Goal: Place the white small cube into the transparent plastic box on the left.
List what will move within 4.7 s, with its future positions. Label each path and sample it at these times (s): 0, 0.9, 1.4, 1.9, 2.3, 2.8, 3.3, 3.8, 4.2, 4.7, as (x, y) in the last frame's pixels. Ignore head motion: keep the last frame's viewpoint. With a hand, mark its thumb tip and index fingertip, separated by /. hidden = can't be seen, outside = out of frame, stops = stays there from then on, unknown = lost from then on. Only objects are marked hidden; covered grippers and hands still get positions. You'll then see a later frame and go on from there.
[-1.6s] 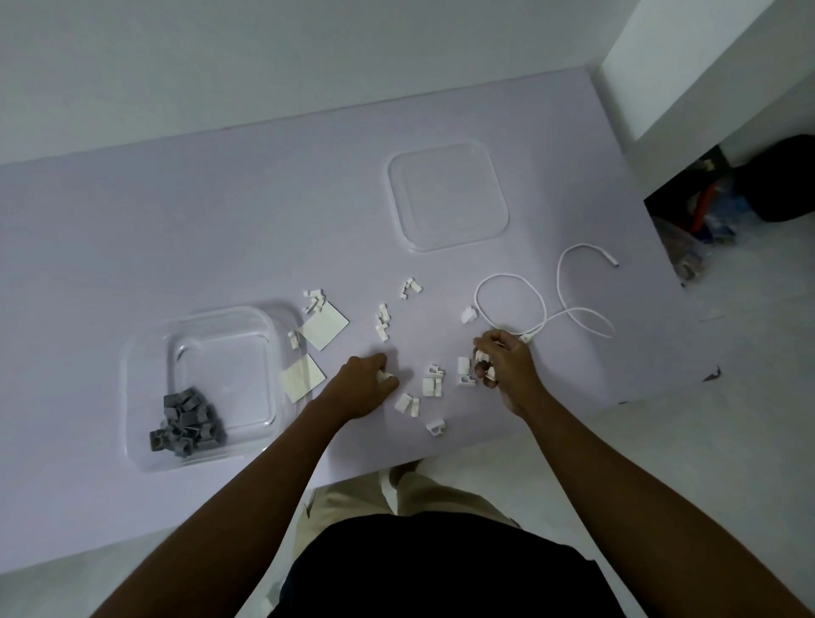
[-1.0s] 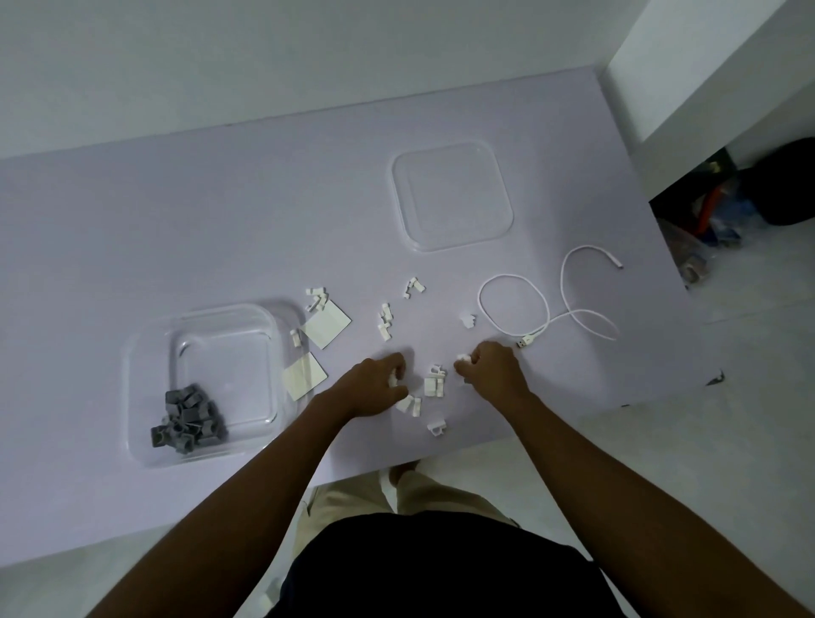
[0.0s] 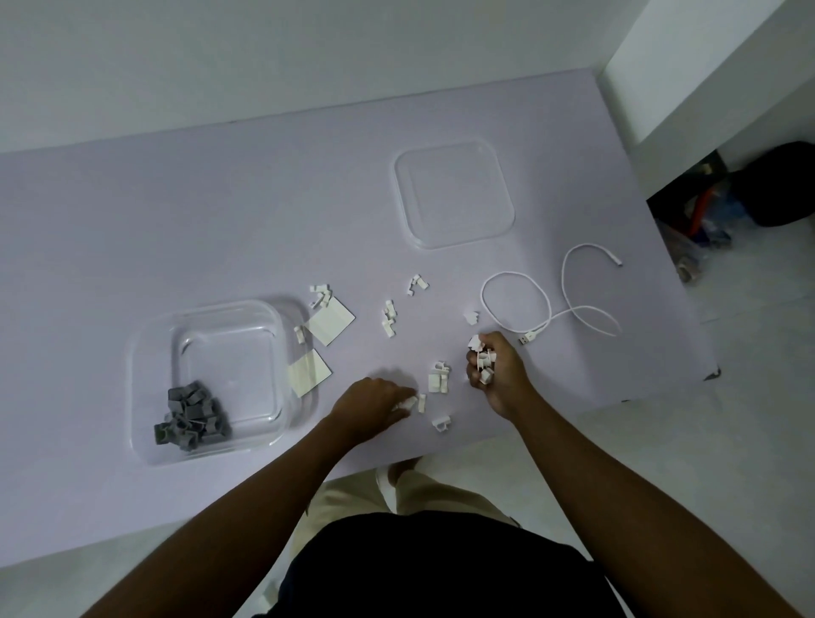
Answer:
bunch of small white cubes: (483, 361) (409, 343) (320, 343) (307, 349) (251, 356) (244, 402) (245, 412) (257, 408) stops
few small white cubes: (407, 403) (289, 358) (200, 413) (193, 422) (93, 455) (93, 455) hidden hidden hidden hidden
left hand: (410, 407)/(415, 386) (328, 362)/(324, 352) (265, 409)/(259, 407) (266, 418)/(265, 395) (205, 413)/(214, 397) (135, 399)/(128, 387) (141, 396)/(132, 383) (177, 359)/(164, 346) (379, 384)/(377, 367) (439, 388)/(444, 359)
right hand: (477, 341)/(477, 352) (399, 327)/(391, 335) (301, 327)/(298, 336) (284, 335)/(274, 346) (226, 348)/(220, 359) (222, 408)/(235, 401) (235, 424)/(228, 394) (248, 377)/(236, 365) (436, 381)/(428, 358) (475, 389)/(468, 374)

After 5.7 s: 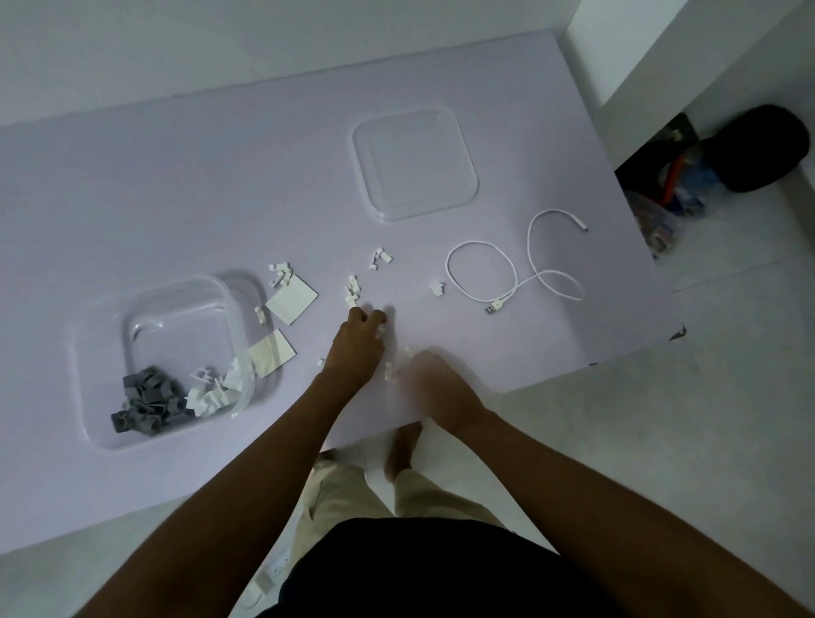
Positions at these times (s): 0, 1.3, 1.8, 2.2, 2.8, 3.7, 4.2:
cluster of small white cubes: (381, 331) (337, 317) (261, 351) (198, 380) hidden hidden hidden
handful of small white cubes: hidden (439, 291) (343, 282) (222, 326) (198, 390) hidden hidden
left hand: (381, 339)/(380, 320) (339, 279)/(341, 306) (198, 334)/(209, 349) (183, 371)/(199, 368) (63, 368)/(60, 352) (160, 280)/(152, 259) (279, 285)/(276, 257)
right hand: (405, 380)/(401, 371) (429, 291)/(443, 289) (328, 278)/(307, 279) (204, 316)/(199, 333) (204, 396)/(211, 392) (288, 324)/(284, 307) (344, 315)/(343, 278)

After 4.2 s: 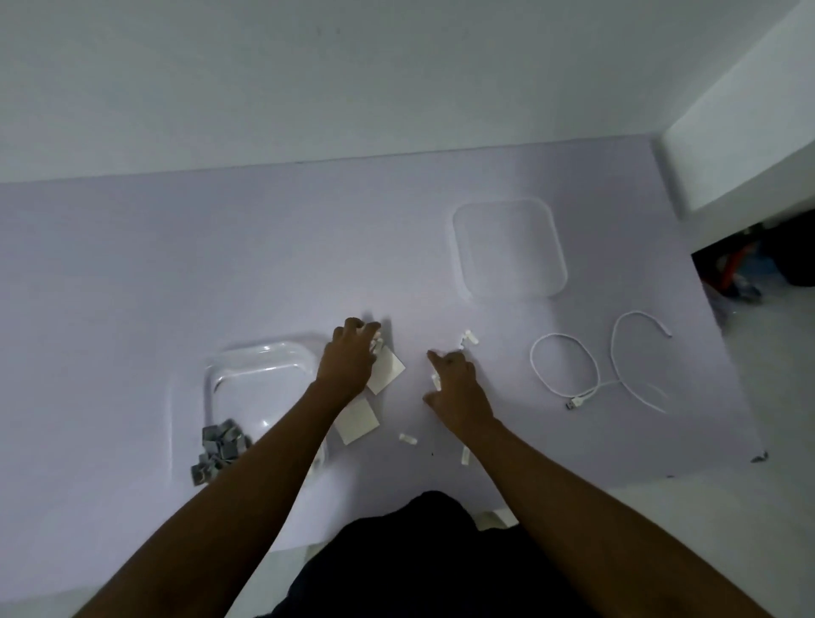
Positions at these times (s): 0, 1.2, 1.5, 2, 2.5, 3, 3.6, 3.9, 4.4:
bunch of tiny white clips: (377, 342) (385, 344) (391, 351) hidden hidden hidden hidden hidden (407, 361)
bunch of tiny white clips: (437, 378) (434, 372) (451, 351) (487, 362) hidden hidden (461, 347) (467, 358) (495, 360)
left hand: (375, 357)/(374, 329) (381, 348)/(380, 348) (396, 347)/(403, 339) (386, 337)/(386, 362) (355, 387)/(348, 374) (349, 383)/(346, 379) (366, 387)/(352, 381) (376, 360)/(376, 376) (418, 357)/(415, 357)
right hand: (430, 394)/(432, 356) (433, 378)/(431, 372) (449, 349)/(450, 348) (481, 337)/(479, 355) (480, 339)/(473, 341) (462, 340)/(480, 336) (462, 355)/(472, 352) (471, 353)/(473, 368) (500, 347)/(485, 352)

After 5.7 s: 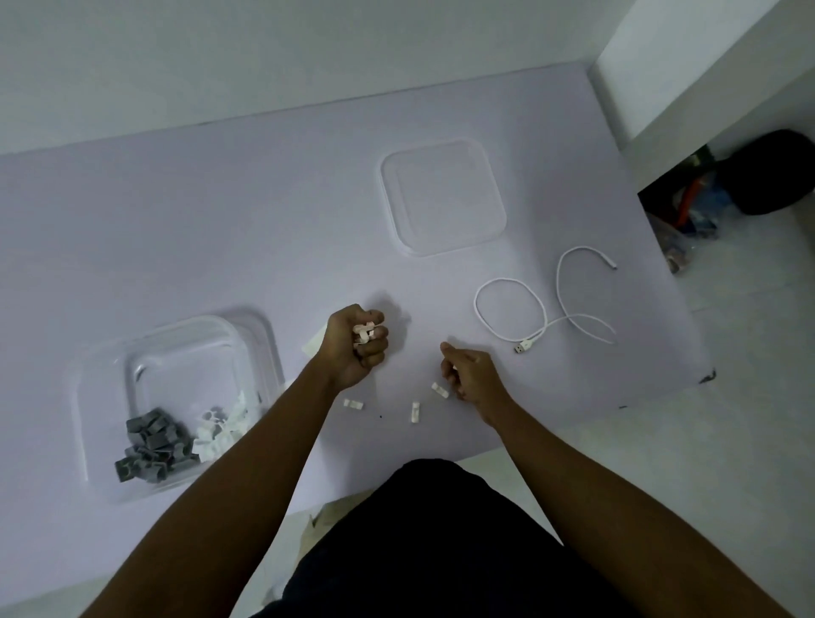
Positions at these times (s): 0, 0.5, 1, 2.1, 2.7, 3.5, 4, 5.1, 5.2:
bunch of tiny white clips: (364, 333) (343, 379) hidden (360, 392) (275, 360) (210, 376) (168, 386) (143, 380) (143, 380)
bunch of tiny white clips: hidden (456, 389) (446, 393) (426, 412) (387, 395) (324, 367) (195, 383) (141, 377) (144, 374)
left hand: (375, 324)/(370, 325) (344, 388)/(352, 385) (343, 389)/(327, 412) (359, 403)/(347, 413) (270, 368)/(265, 376) (148, 379)/(137, 386) (116, 373)/(114, 365) (64, 372)/(77, 358) (63, 370)/(71, 353)
right hand: (445, 343)/(444, 370) (428, 396)/(439, 388) (436, 375)/(441, 390) (405, 425)/(415, 407) (357, 361)/(364, 377) (277, 340)/(286, 348) (140, 359)/(146, 371) (108, 364)/(118, 368) (110, 363)/(125, 364)

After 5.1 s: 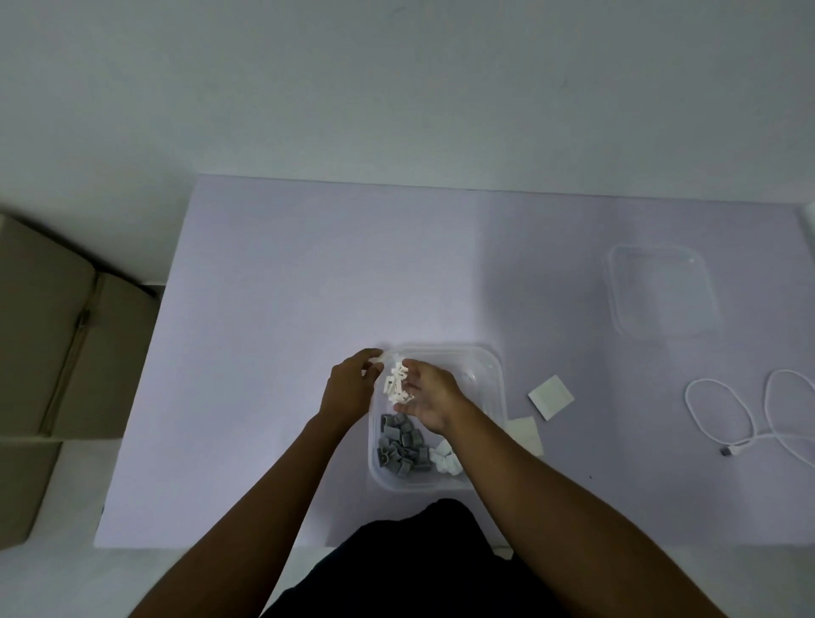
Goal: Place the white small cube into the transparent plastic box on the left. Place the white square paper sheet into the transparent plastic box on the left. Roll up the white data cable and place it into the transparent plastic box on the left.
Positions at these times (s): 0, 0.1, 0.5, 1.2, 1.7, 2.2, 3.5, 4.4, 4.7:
white square paper sheet: (550, 398) (550, 398) (556, 400) (567, 404) (569, 394) (489, 367) (464, 384) stops
white square paper sheet: (523, 436) (523, 436) (523, 436) (548, 426) (570, 418) (436, 393) (435, 383) stops
white data cable: (758, 419) (758, 419) (758, 419) (758, 419) (758, 419) (758, 419) (758, 419) (757, 421) (806, 428)
left hand: (379, 364)/(380, 354) (379, 361)/(377, 349) (489, 351)/(484, 335) (539, 441)/(535, 412) (575, 417)/(564, 425) (435, 396)/(430, 395) (590, 370)/(591, 359) (717, 426)/(716, 410) (741, 414)/(749, 380)
right hand: (405, 366)/(399, 370) (413, 366)/(408, 368) (551, 373)/(539, 361) (579, 420)/(594, 403) (580, 400)/(588, 401) (505, 362)/(500, 360) (634, 387)/(630, 396) (739, 446)/(753, 446) (783, 427)/(786, 440)

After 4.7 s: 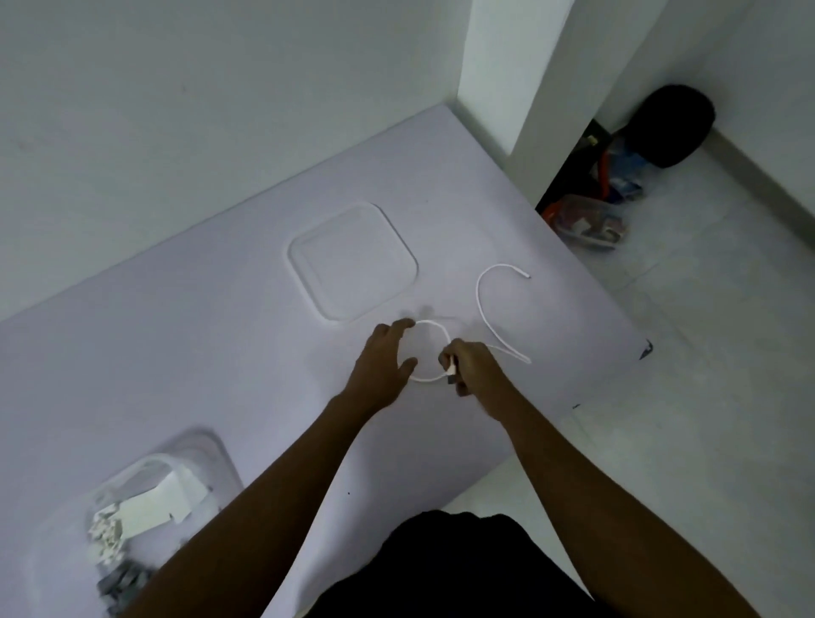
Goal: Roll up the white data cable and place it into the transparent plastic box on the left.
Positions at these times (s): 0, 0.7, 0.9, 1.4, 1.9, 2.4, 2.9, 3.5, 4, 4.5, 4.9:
white data cable: (474, 339) outside hidden hidden hidden hidden hidden hidden hidden hidden outside
left hand: (417, 362)/(412, 324) outside unknown
right hand: (447, 356)/(445, 371) outside unknown

